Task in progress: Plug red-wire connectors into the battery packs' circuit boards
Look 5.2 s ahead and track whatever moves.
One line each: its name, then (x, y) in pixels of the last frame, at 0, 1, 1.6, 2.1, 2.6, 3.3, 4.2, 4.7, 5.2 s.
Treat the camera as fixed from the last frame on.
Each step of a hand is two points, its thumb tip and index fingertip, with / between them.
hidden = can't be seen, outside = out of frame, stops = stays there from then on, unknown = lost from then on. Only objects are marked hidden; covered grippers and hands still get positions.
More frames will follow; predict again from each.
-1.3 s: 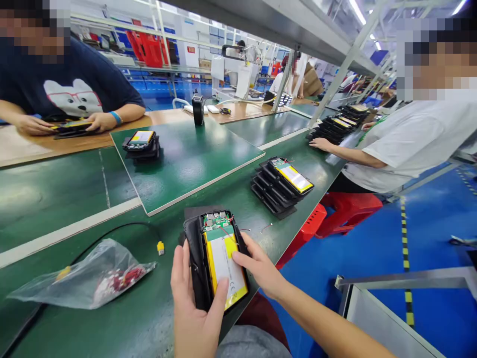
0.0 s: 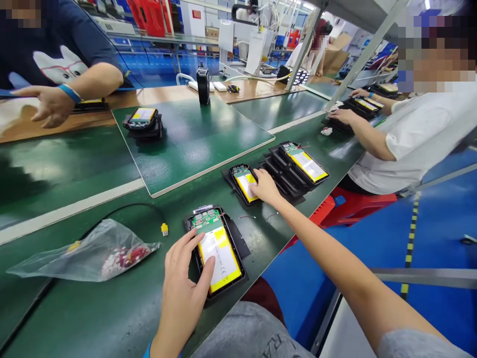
black-cased yellow battery pack: (216, 251) (216, 251) (216, 251) (216, 253) (215, 254) (216, 252) (219, 252) (225, 251) (248, 184)
small red-wire connector: hidden (236, 236) (215, 242) (205, 226) (203, 228) (203, 227) hidden hidden hidden
left hand: (208, 257)/(204, 238) (233, 254)/(237, 260) (214, 257)/(210, 248) (212, 260)/(184, 237) (212, 262)/(184, 238) (213, 262)/(184, 238) (213, 260)/(182, 238) (222, 255)/(181, 232) (228, 240)/(210, 217)
right hand: (253, 185)/(251, 174) (230, 243)/(230, 248) (218, 235)/(219, 244) (205, 221)/(206, 226) (203, 222)/(206, 229) (208, 224)/(206, 231) (223, 229)/(224, 206) (234, 245)/(232, 219) (253, 182)/(251, 173)

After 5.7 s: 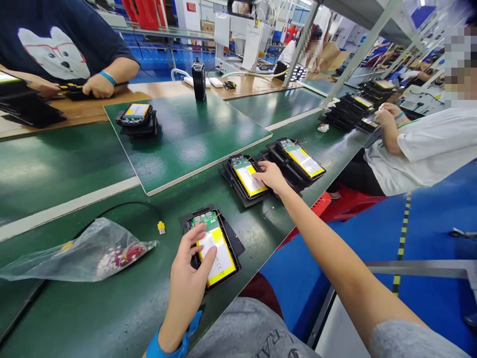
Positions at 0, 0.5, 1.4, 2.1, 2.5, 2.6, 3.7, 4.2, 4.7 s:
small red-wire connector: hidden hidden (225, 241) (207, 234) (207, 233) (206, 234) (208, 236) hidden hidden
left hand: (213, 243)/(205, 228) (197, 258)/(191, 243) (219, 259)/(224, 258) (213, 265)/(193, 245) (216, 268)/(195, 244) (216, 267)/(196, 244) (214, 267)/(192, 244) (211, 261)/(188, 242) (203, 257)/(181, 240)
right hand: (253, 175)/(253, 164) (274, 211)/(271, 212) (220, 249)/(221, 249) (210, 224)/(208, 231) (206, 223)/(206, 228) (206, 222)/(207, 228) (211, 225)/(207, 226) (220, 245)/(220, 233) (216, 256)/(223, 230)

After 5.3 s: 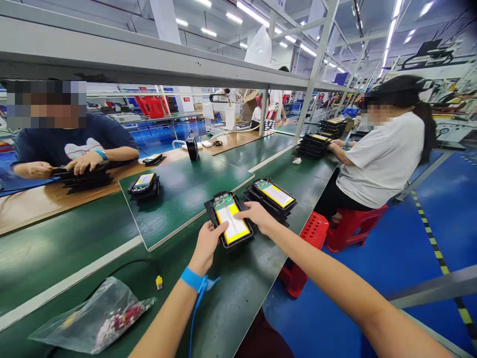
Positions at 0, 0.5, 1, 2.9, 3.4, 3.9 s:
tall stack of battery packs: (271, 199) (271, 199) (271, 199) (271, 199) (270, 198) (276, 190)
right hand: (234, 218)/(234, 211) (239, 214)/(238, 205) (241, 211)/(245, 199) (278, 215)/(276, 201) (275, 215)/(276, 206) (282, 204)/(281, 197)

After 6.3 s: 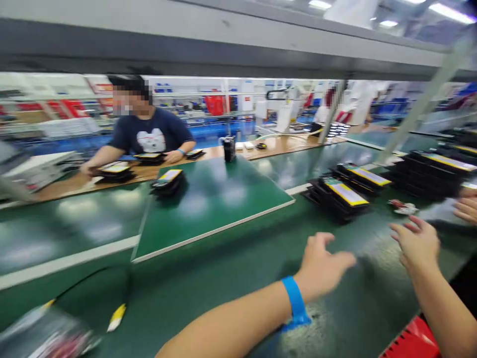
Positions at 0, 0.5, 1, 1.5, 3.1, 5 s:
short stack of battery packs: (168, 185) (168, 185) (168, 185) (168, 185) (151, 220) outside
clear plastic bag of red-wire connectors: (45, 336) (45, 336) (189, 272) (272, 233) (275, 263) (275, 263)
black test cable with yellow USB plug: (51, 303) (51, 303) (51, 303) (51, 303) (51, 303) outside
left hand: (351, 259)/(331, 238) outside outside (79, 244)/(96, 245) unknown
right hand: (383, 218)/(400, 212) outside/(88, 335) (176, 284)/(182, 289) (273, 237)/(284, 219) (151, 211)/(148, 213) outside

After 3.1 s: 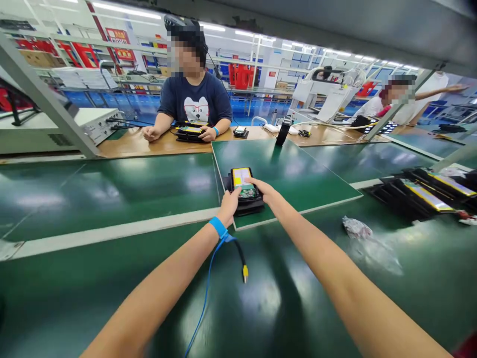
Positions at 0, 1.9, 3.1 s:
short stack of battery packs: (244, 190) outside outside
black test cable with yellow USB plug: (227, 239) (214, 329) (228, 357)
right hand: (244, 181)/(241, 183) (284, 308)/(275, 297) outside

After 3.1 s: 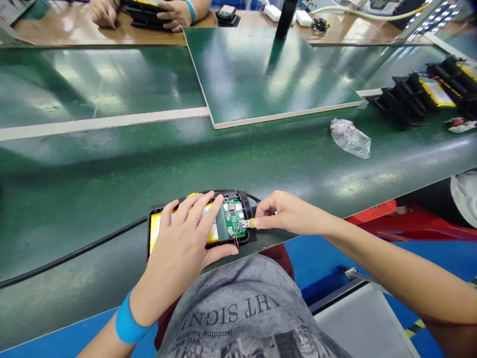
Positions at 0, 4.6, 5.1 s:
black test cable with yellow USB plug: (190, 196) (104, 253) (104, 253)

